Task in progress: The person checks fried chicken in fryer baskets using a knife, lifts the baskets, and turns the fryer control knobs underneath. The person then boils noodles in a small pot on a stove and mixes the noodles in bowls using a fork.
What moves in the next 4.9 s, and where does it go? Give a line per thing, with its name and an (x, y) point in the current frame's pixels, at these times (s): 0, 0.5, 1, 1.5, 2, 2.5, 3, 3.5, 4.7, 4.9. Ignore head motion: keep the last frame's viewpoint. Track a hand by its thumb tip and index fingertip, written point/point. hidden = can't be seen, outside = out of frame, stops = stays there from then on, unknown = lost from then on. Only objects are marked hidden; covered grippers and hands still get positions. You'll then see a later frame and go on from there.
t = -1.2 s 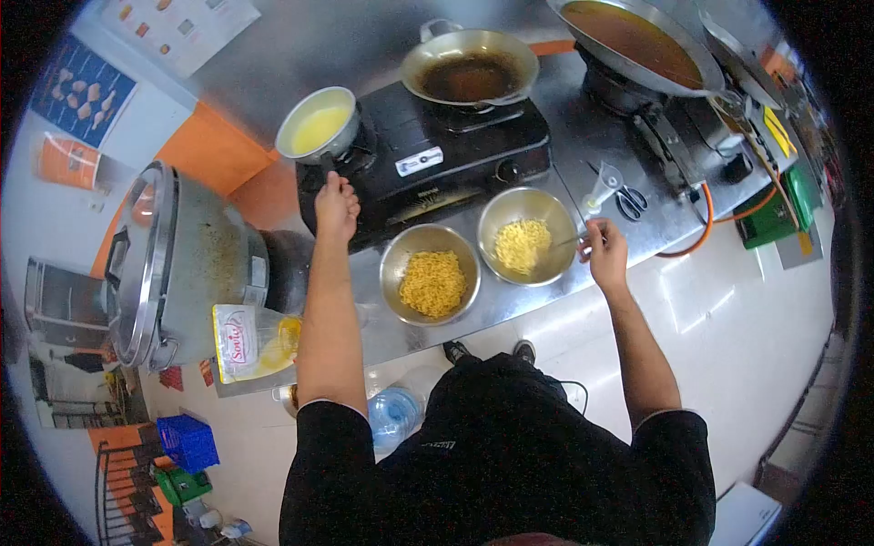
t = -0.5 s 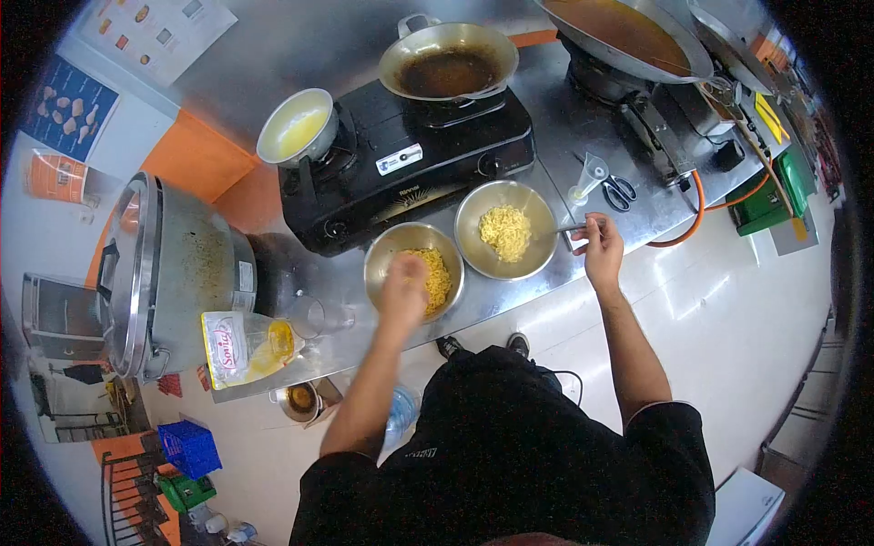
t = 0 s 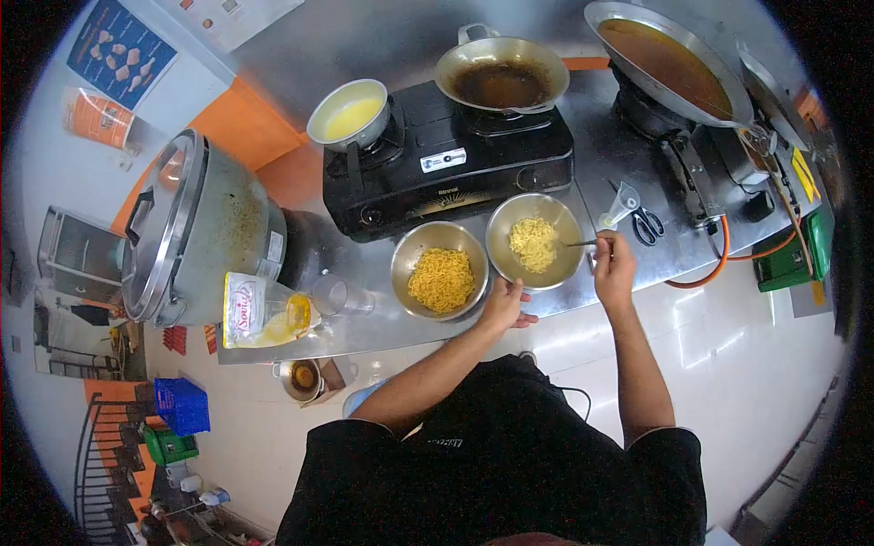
metal fork: (579, 244) (574, 250) (591, 253) (576, 261) (569, 279) (587, 277) (585, 278) (604, 249) (586, 268) (599, 258)
steel bowl of pale noodles: (534, 242) (542, 245) (547, 261) (549, 271) (551, 275) stops
left hand: (520, 277)/(517, 282) (520, 281)/(520, 280) (519, 293)/(518, 291) (520, 302)/(520, 299) stops
right hand: (601, 240)/(599, 237) (601, 241)/(598, 240) (618, 243)/(614, 243) (602, 251)/(596, 251) (596, 271)/(590, 270) (610, 271)/(604, 269) (611, 267)/(606, 266) (655, 239)/(647, 237) (615, 258)/(609, 257) (627, 254)/(622, 254)

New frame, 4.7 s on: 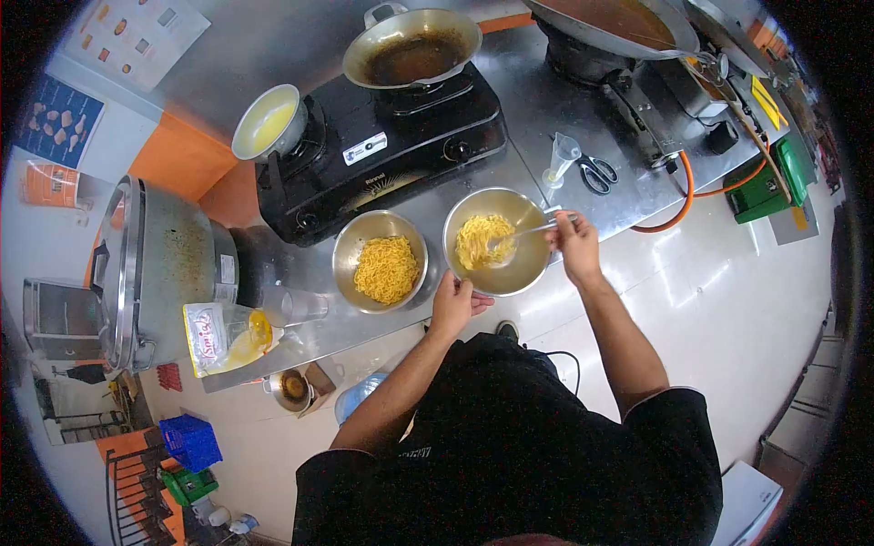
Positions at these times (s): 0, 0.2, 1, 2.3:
metal fork: (530, 231) (540, 218) (555, 204) (547, 229)
right hand: (560, 215)/(555, 214) (570, 208)/(566, 209) (602, 186)/(591, 184) (579, 212)/(573, 213)

